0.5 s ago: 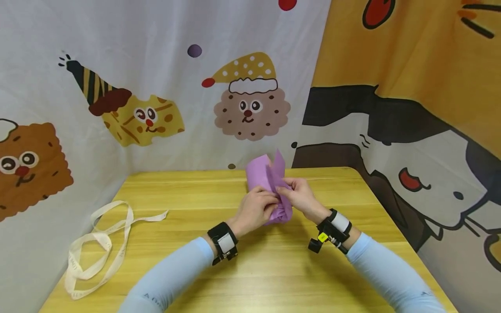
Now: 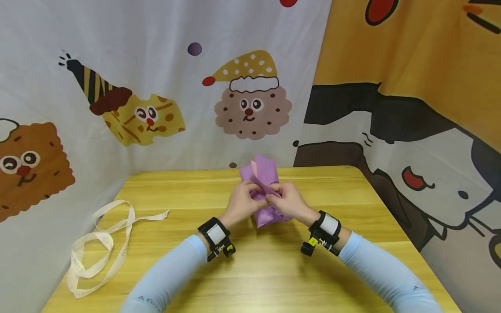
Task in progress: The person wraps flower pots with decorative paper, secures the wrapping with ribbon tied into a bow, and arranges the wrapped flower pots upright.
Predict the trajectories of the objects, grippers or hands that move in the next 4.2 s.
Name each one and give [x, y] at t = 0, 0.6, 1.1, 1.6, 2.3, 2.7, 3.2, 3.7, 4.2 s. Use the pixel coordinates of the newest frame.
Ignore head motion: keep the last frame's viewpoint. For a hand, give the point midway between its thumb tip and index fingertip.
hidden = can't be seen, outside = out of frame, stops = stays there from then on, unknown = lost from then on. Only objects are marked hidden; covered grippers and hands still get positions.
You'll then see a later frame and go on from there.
left hand: [270, 198] [264, 193] [259, 190] [254, 179] [276, 209] [275, 208] [261, 197] stops
right hand: [268, 196] [264, 204] [260, 212] [259, 217] unknown

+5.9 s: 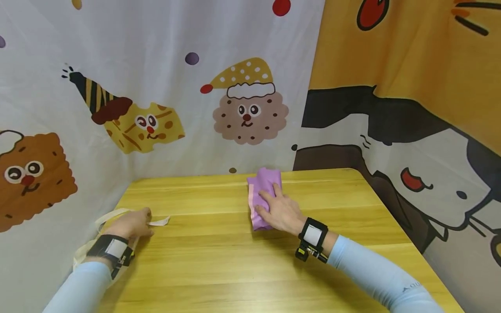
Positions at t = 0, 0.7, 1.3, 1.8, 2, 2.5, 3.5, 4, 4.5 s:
cream ribbon: hidden [215, 206] [199, 202] [183, 206] [186, 205] [192, 202] [171, 208] [201, 205] [188, 211]

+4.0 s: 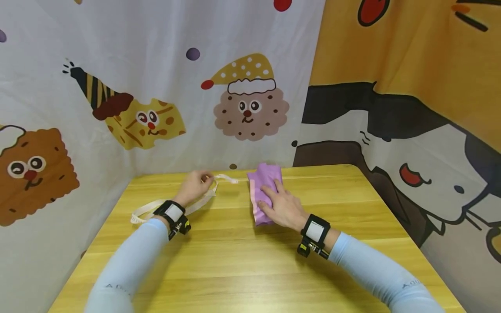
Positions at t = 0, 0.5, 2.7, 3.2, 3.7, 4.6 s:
cream ribbon: [202, 201] [191, 206] [182, 193] [203, 198] [194, 199] [163, 204]
left hand: [215, 179] [167, 186] [221, 193] [202, 188] unknown

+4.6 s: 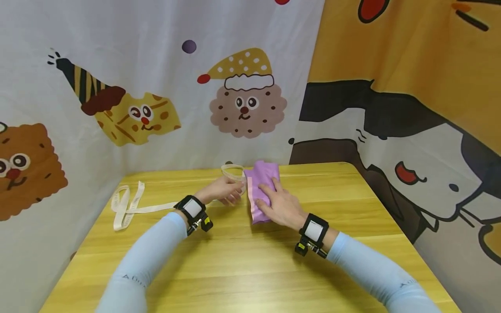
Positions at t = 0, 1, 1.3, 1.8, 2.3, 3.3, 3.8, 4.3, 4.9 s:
flower pot wrapped in purple paper: [262, 191] [263, 191] [254, 183] [225, 185] [201, 191] [203, 191] [217, 188] [233, 185] [243, 185]
cream ribbon: [163, 207] [154, 227] [154, 227] [154, 227] [154, 227] [229, 204] [244, 200] [260, 195] [268, 193]
left hand: [244, 189] [265, 197] [255, 192] [224, 194] [201, 201] [204, 198] [217, 195] [234, 192] [245, 192]
right hand: [260, 192] [271, 194] [262, 189] [231, 190] [212, 197] [247, 203] [270, 200] [306, 196] [321, 192]

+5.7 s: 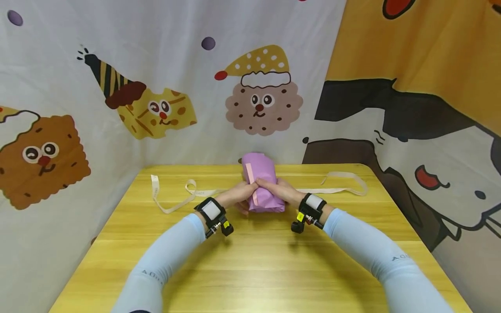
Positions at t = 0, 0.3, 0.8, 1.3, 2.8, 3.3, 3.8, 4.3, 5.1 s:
cream ribbon: [305, 190] [305, 190] [229, 190] [227, 190] [278, 167] [287, 178] [287, 178] [274, 171] [271, 171]
left hand: [262, 190] [248, 186] [183, 199] [188, 188] [276, 159] [273, 182] [279, 177] [271, 164] [271, 185]

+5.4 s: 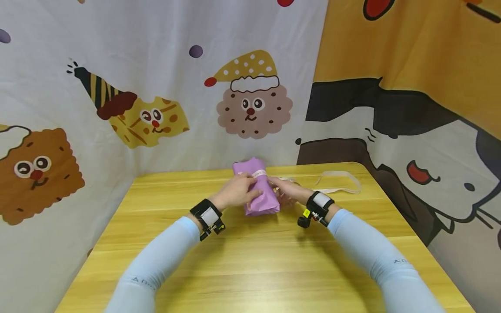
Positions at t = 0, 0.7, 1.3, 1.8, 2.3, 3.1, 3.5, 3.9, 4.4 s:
cream ribbon: [261, 174] [281, 182] [287, 182] [292, 183] [296, 183] [257, 168] [247, 175] [263, 174] [260, 173]
left hand: [263, 186] [262, 188] [262, 188] [263, 188] [262, 187] [263, 191] [261, 193] [258, 186] [258, 174]
right hand: [271, 185] [300, 187] [328, 174] [355, 182] [329, 169] [238, 139] [228, 147] [274, 169] [268, 174]

